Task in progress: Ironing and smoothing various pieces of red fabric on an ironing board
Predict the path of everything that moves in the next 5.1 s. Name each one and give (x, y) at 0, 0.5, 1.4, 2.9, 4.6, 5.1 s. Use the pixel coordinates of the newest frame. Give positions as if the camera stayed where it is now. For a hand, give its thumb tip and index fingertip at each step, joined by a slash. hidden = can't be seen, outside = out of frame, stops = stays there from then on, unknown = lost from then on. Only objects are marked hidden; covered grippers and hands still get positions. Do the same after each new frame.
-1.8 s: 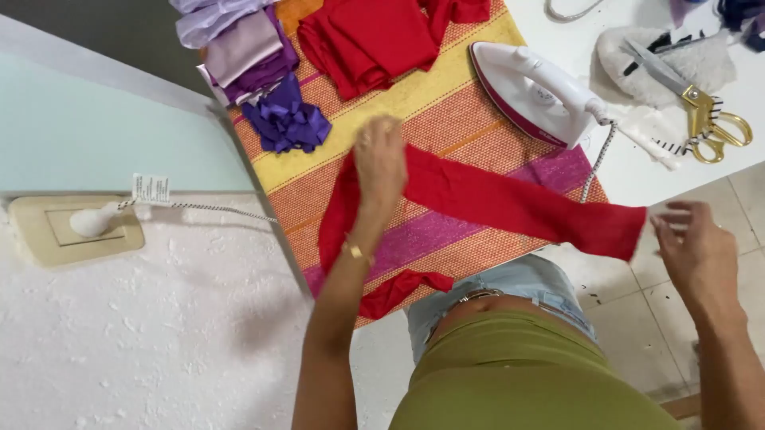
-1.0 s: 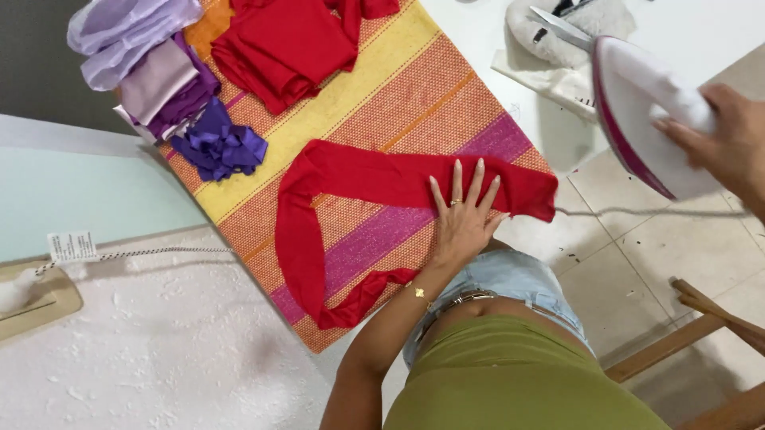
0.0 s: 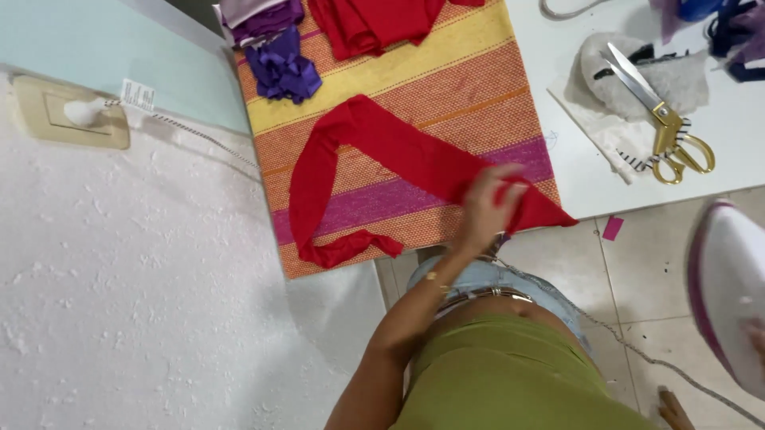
white and magenta iron: (519, 186) (472, 186) (385, 139) (424, 135) (332, 179) (332, 179)
long red fabric strip: (382, 134) (367, 136) (300, 94) (345, 108) (460, 164) (423, 146)
left hand: (517, 192)/(512, 173) (314, 135)/(304, 137) (262, 17)/(247, 59) (287, 149)/(276, 135) (345, 124)/(365, 106) (270, 58)/(281, 59)

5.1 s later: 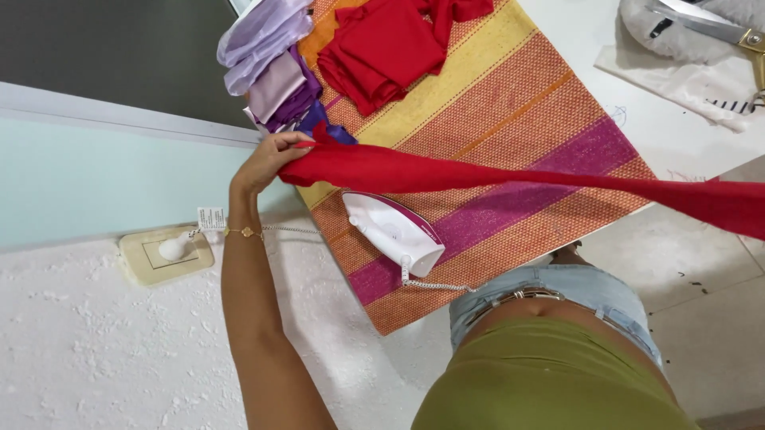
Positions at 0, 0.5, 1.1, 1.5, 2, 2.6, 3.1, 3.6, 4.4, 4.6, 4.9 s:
white and magenta iron: (394, 232) (394, 232) (428, 239) (556, 223) (447, 185) (407, 176) (408, 172) (418, 165) (501, 221) (524, 188) (529, 190)
long red fabric strip: (478, 176) (493, 190) (482, 190) (439, 181) (378, 148) (367, 140) (364, 136) (351, 150) (402, 181) stops
left hand: (309, 150)/(319, 146) (353, 135)/(349, 143) (367, 129)/(371, 124) (366, 125)/(360, 127) (367, 118)/(361, 122) (363, 115)/(357, 123) (366, 115)/(355, 125) (367, 113)/(358, 123) (413, 159)/(401, 130) stops

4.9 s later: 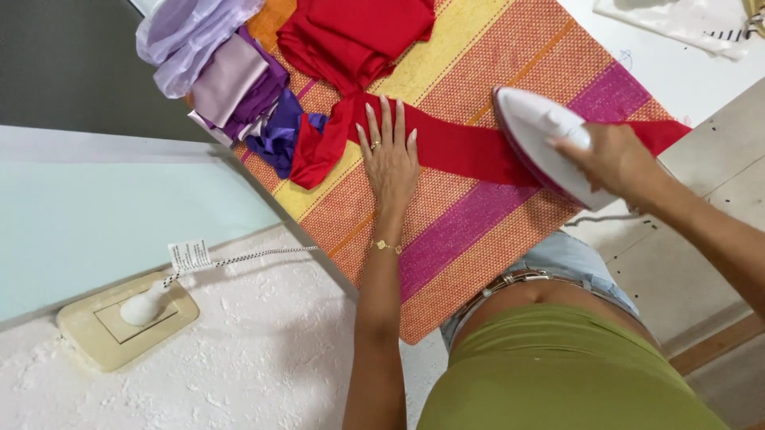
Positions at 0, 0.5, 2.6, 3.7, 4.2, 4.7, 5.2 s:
white and magenta iron: (550, 143) (424, 170) (392, 228) (648, 56) (575, 106) (514, 171) (458, 220)
long red fabric strip: (460, 148) (460, 148) (594, 94) (555, 130) (487, 170) (530, 96) (536, 94)
left hand: (414, 132)/(398, 100) (342, 157)/(319, 137) (505, 205)/(486, 204) (451, 231)/(442, 225) (402, 261)/(394, 258) (395, 257)/(388, 257) (426, 291)/(397, 296)
right hand: (556, 141)/(573, 146) (410, 184)/(426, 175) outside (687, 90)/(727, 54) (579, 116)/(587, 97) (510, 190)/(529, 166) (446, 239)/(470, 214)

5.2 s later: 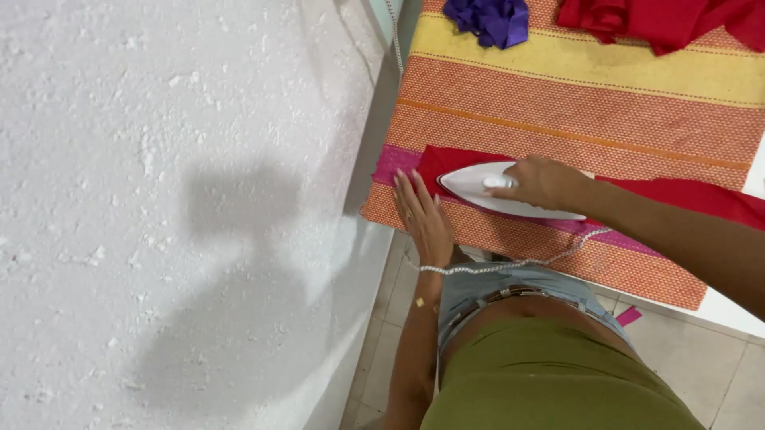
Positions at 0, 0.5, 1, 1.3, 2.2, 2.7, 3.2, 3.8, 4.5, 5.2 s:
white and magenta iron: (502, 190) (451, 170) (446, 154) (448, 152) (539, 200) (568, 191) (570, 204) (669, 200) (648, 197) (606, 205)
left hand: (434, 196)/(415, 173) (450, 306)/(449, 291) (427, 282)/(424, 267) (404, 269)/(408, 256) (462, 163)/(456, 129) (476, 162)/(463, 130) (475, 162)/(466, 130) (475, 164)/(463, 133) (597, 182)/(603, 144) (468, 187)/(441, 163)
right hand: (488, 184)/(520, 193) (431, 165)/(459, 176) (424, 147)/(452, 164) (423, 144)/(452, 158) (529, 187)/(554, 206) (556, 186)/(581, 208) (561, 193)/(579, 212) (687, 170)/(680, 216) (655, 173)/(653, 218) (612, 185)/(618, 203)

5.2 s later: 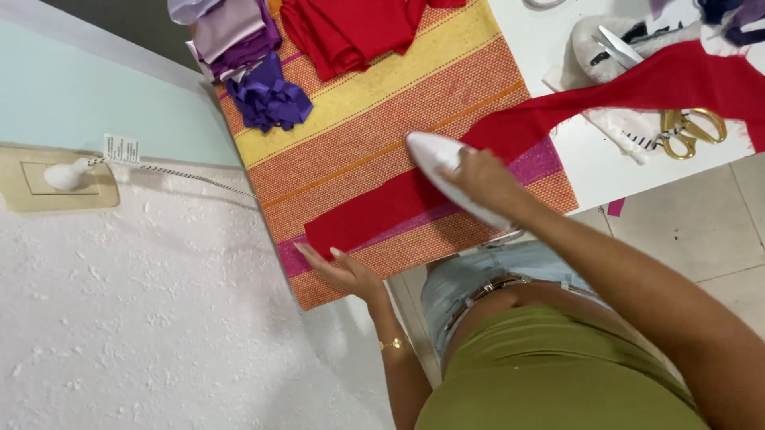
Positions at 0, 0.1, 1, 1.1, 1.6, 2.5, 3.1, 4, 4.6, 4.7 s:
white and magenta iron: (457, 177) (495, 149) (355, 223) (344, 215) (309, 250) (389, 206) (332, 241) (295, 233) (279, 193) (279, 193)
left hand: (331, 250)/(298, 248) (329, 264)/(295, 264) (289, 283)/(268, 270) (286, 286)/(266, 272) (277, 292)/(257, 281) (311, 251)/(286, 233) (264, 284)/(244, 274) (252, 331)/(225, 324) (353, 294)/(355, 272) (370, 287)/(373, 264)
right hand: (434, 169)/(460, 172) (470, 135)/(495, 151) (343, 208)/(369, 218) (334, 200)/(359, 209) (298, 238)/(325, 241) (382, 194)/(406, 207) (321, 236)/(345, 239) (275, 217)/(298, 221) (407, 146)/(408, 120) (467, 126)/(479, 92)

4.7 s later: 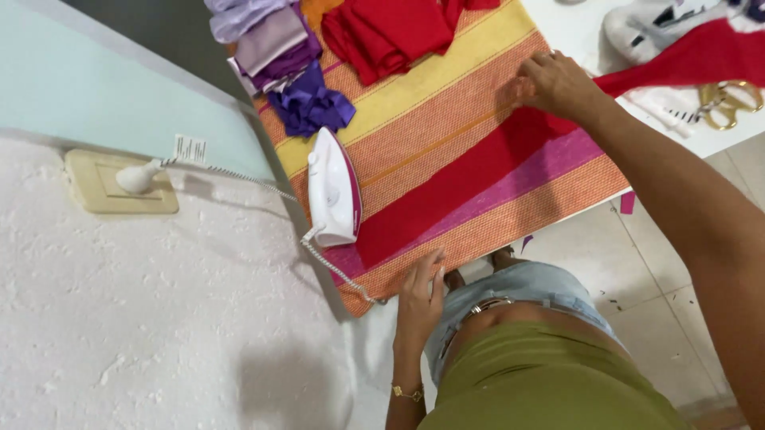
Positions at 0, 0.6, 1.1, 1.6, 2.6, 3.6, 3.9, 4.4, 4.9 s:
long red fabric strip: (538, 125) outside outside hidden outside outside outside outside (523, 128)
left hand: (442, 271)/(442, 248) (647, 139)/(638, 76) unknown
right hand: (511, 113)/(520, 81) outside outside unknown

